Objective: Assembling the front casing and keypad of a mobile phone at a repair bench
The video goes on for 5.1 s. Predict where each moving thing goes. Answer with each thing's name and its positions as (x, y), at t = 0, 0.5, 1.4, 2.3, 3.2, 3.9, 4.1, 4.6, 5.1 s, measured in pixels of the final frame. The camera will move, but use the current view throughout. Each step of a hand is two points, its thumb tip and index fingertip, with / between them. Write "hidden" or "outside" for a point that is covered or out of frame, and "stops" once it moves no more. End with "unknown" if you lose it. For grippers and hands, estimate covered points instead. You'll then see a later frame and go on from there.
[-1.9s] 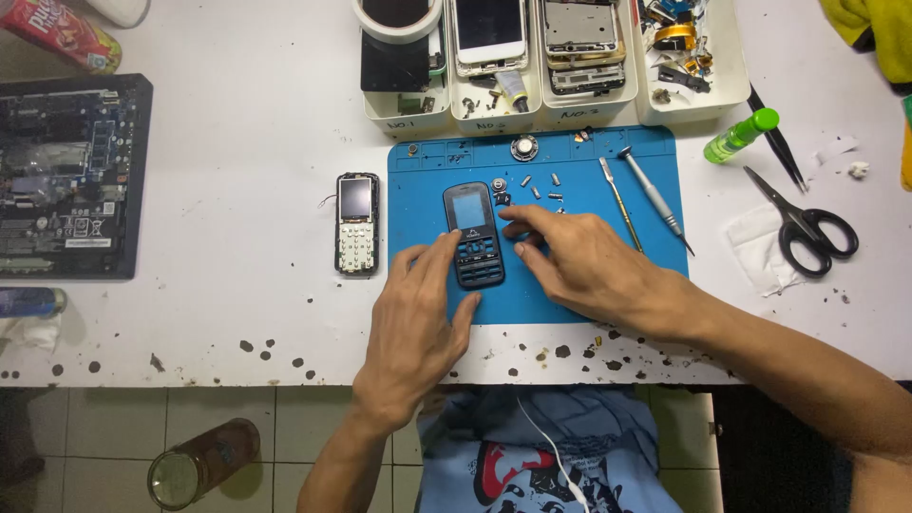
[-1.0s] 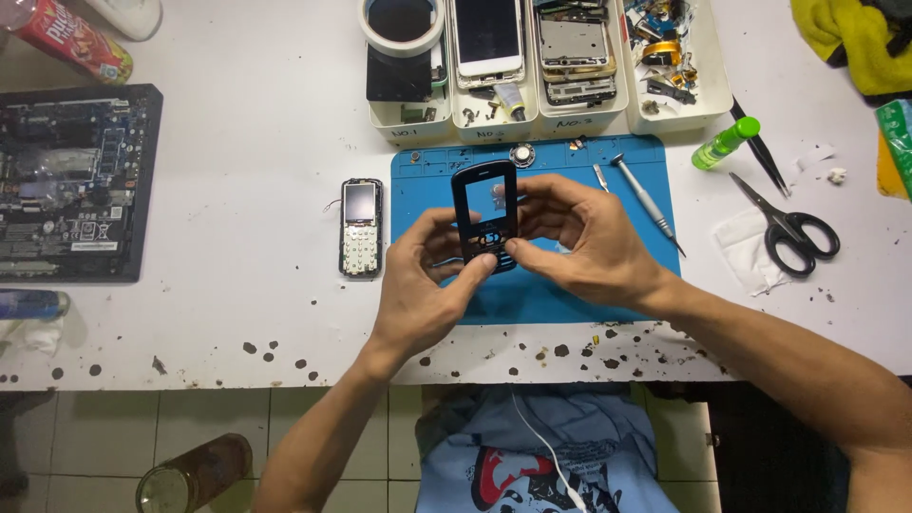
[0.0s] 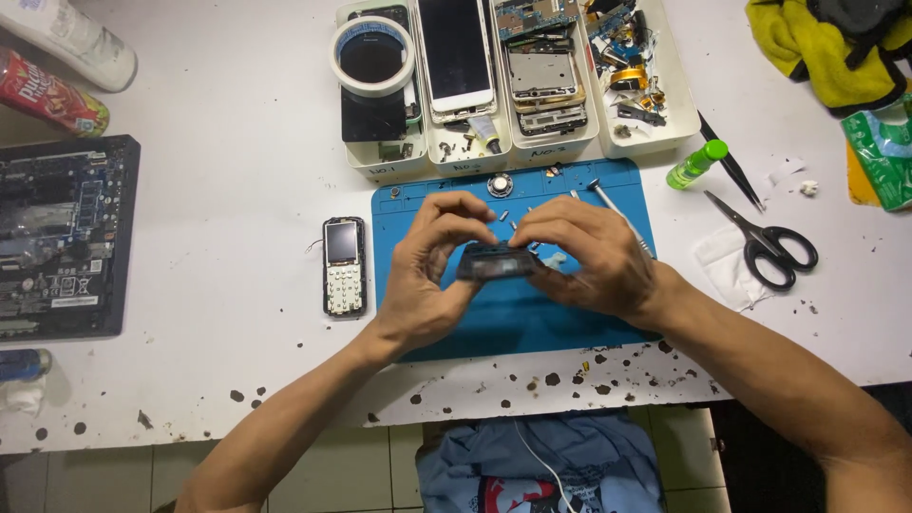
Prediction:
black phone front casing: (496, 261) (493, 273) (490, 269) (493, 256) (459, 202) (476, 244) (486, 307) (488, 341) (496, 347)
brass metal pry tool: (576, 197) (576, 197) (576, 197) (576, 197) (609, 261) (590, 138) (567, 132) (577, 143) (572, 160)
left hand: (496, 254)/(497, 239) (453, 248)/(495, 221) (489, 258)/(495, 235) (491, 258)/(497, 241) (468, 240)/(447, 185) (490, 280)/(475, 243) (484, 323)/(483, 292) (468, 308)/(477, 324) (479, 307)/(478, 327)
right hand: (515, 245)/(508, 240) (529, 235)/(508, 249) (519, 250)/(512, 194) (516, 254)/(514, 195) (601, 277)/(622, 267) (580, 182)/(567, 139) (545, 194)/(538, 145) (535, 238)/(526, 197) (524, 257)/(519, 224)

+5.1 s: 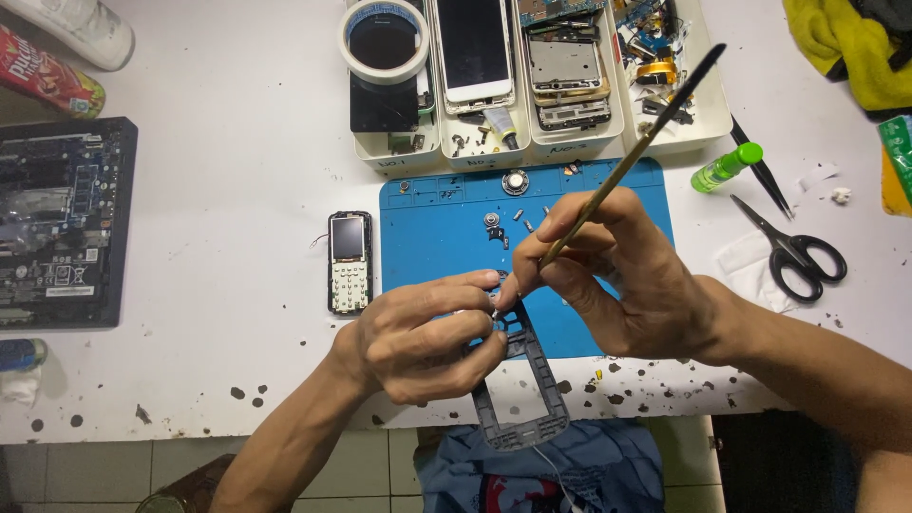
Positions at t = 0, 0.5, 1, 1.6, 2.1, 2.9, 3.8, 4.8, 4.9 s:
black phone front casing: (513, 362) (477, 344) (454, 245) (464, 213) (490, 212) (513, 206) (518, 210) (510, 209) (502, 207)
brass metal pry tool: (617, 174) (686, 194) (685, 118) (608, 245) (574, 201) stops
left hand: (496, 319)/(494, 341) (476, 313)/(483, 310) (484, 272)/(470, 247) (489, 255)/(476, 216) (495, 250)/(503, 214) (517, 240)/(518, 228) (502, 245)/(501, 202) (507, 244)/(498, 206) (505, 245)/(496, 209)
right hand: (549, 270)/(547, 237) (567, 267)/(581, 245) (577, 196)/(589, 151) (630, 270)/(625, 248) (561, 282)/(544, 235) (529, 241)/(534, 248) (531, 247)/(533, 266) (529, 253)/(537, 253) (529, 254)/(532, 250)

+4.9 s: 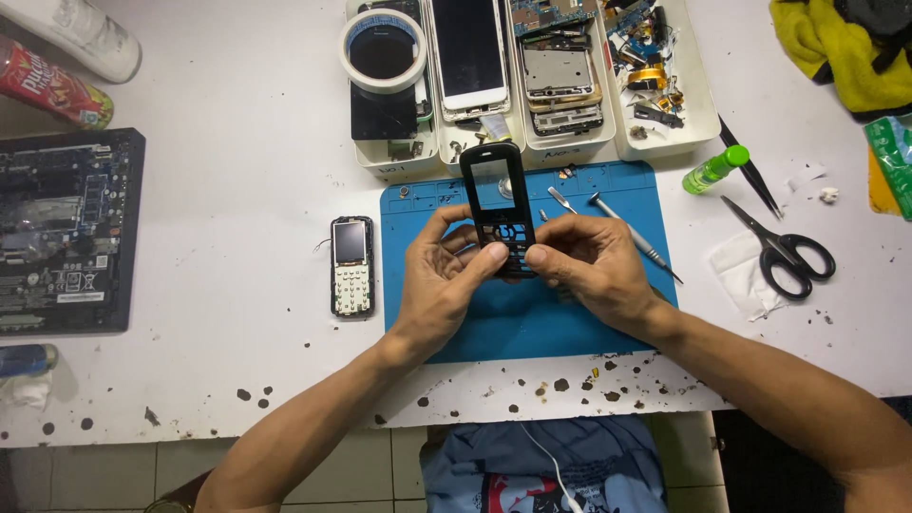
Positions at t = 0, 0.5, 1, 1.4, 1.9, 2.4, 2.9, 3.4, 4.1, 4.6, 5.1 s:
black phone front casing: (499, 211) (500, 215) (504, 215) (513, 209) (520, 213) (530, 227) (518, 226) (518, 221) (507, 213) (502, 214) (498, 218)
left hand: (502, 247)/(493, 213) (501, 247)/(487, 216) (504, 248)/(495, 216) (496, 245)/(495, 207) (502, 249)/(502, 209) (519, 260)/(519, 222) (512, 255)/(513, 231) (507, 253)/(513, 225) (487, 225)/(499, 210) (505, 250)/(502, 220) (511, 252)/(501, 223)
right hand: (525, 256)/(529, 252) (522, 249)/(521, 254) (527, 241)/(529, 256) (539, 237)/(534, 249) (535, 245)/(535, 252) (518, 256)/(526, 273) (529, 251)/(524, 276) (539, 261)/(540, 279) (532, 242)/(521, 252) (526, 261)/(516, 236) (523, 260)/(507, 237)

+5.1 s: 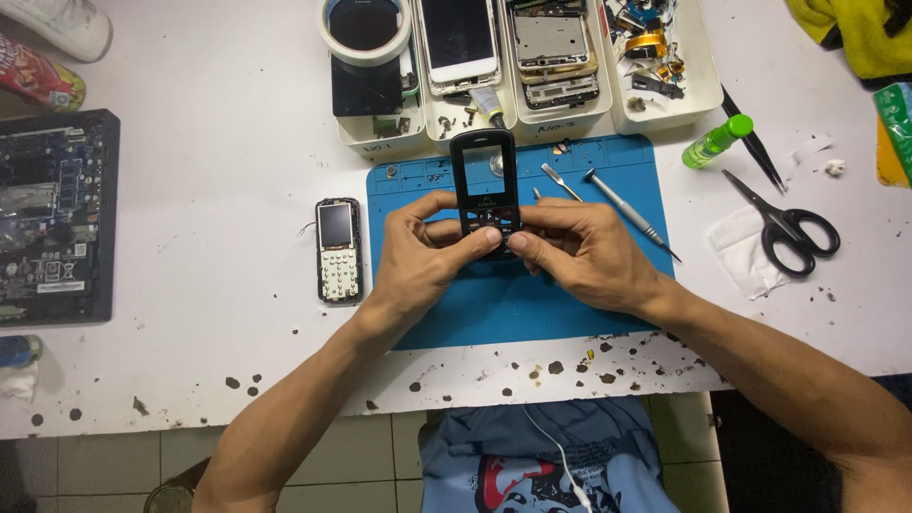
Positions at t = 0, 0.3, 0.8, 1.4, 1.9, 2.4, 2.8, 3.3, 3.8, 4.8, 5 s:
black phone front casing: (487, 197) (487, 192) (490, 184) (503, 195) (505, 190) (507, 189) (511, 191) (506, 194) (489, 217) (465, 266) (461, 270)
left hand: (501, 232)/(491, 202) (507, 227)/(492, 204) (428, 169)/(479, 185) (499, 231)/(500, 208) (494, 224)/(498, 199) (485, 216)/(489, 194) (502, 225)/(498, 200) (486, 224)/(488, 207) (466, 211)/(464, 146) (425, 273)/(490, 253) (439, 283)/(487, 258)
right hand: (515, 240)/(497, 216) (513, 240)/(496, 209) (524, 223)/(506, 195) (526, 230)/(523, 192) (528, 223)/(525, 186) (521, 249)/(518, 194) (512, 229)/(516, 218) (528, 231)/(519, 220) (520, 239)/(505, 210) (642, 253)/(645, 222) (635, 246)/(641, 216)

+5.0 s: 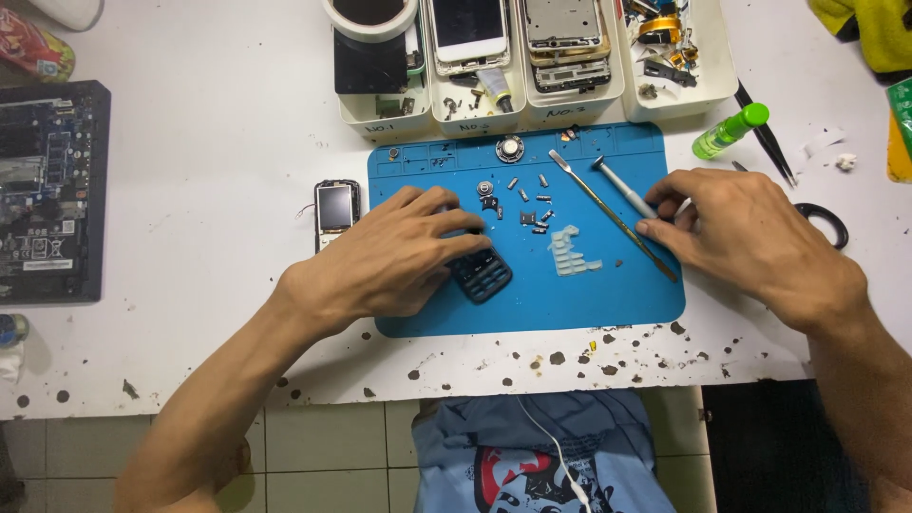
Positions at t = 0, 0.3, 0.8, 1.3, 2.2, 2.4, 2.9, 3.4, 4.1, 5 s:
black phone front casing: (463, 256) (465, 263) (466, 262) (471, 259) (473, 261) (472, 260) (485, 258) (483, 257) (501, 188) (503, 208)
silver precision screwdriver: (637, 201) (637, 179) (537, 156) (488, 207) (617, 172) (633, 185) (641, 192) stops
left hand: (440, 269)/(491, 245) (471, 297)/(482, 237) (481, 289)/(485, 239) (482, 287)/(477, 244) (480, 288)/(490, 246) (482, 290)/(486, 237) (489, 286)/(484, 237) (483, 285)/(492, 236) (475, 207)/(472, 164) (476, 241)/(482, 220)
right hand: (642, 236)/(649, 206) (660, 208)/(661, 189) (577, 199)/(563, 177) (500, 253)/(493, 225) (616, 191)/(618, 155) (627, 197)/(632, 170) (525, 234)/(502, 218) (530, 244)/(508, 218) (528, 253)/(513, 211) (528, 244)/(520, 241)

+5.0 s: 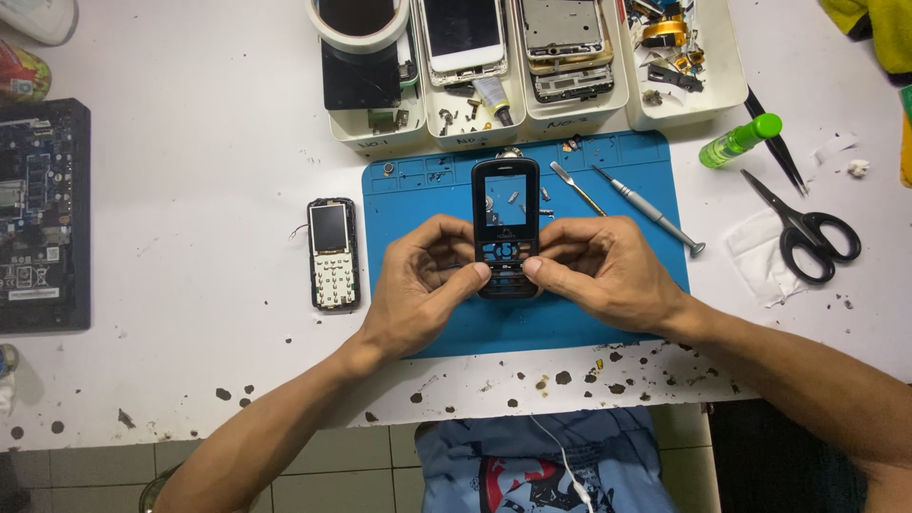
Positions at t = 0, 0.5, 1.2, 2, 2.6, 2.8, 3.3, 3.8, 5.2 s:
left hand: (478, 265)/(484, 243) (497, 272)/(488, 253) (497, 270)/(489, 238) (459, 236)/(481, 205) (477, 258)/(479, 228) (490, 260)/(487, 237) (478, 256)/(487, 237) (492, 265)/(491, 243) (491, 265)/(497, 241)
right hand: (532, 267)/(524, 263) (513, 276)/(515, 265) (518, 272)/(509, 251) (532, 254)/(515, 227) (531, 263)/(524, 238) (527, 260)/(521, 237) (531, 260)/(524, 235) (515, 270)/(513, 247) (513, 267)/(504, 245)

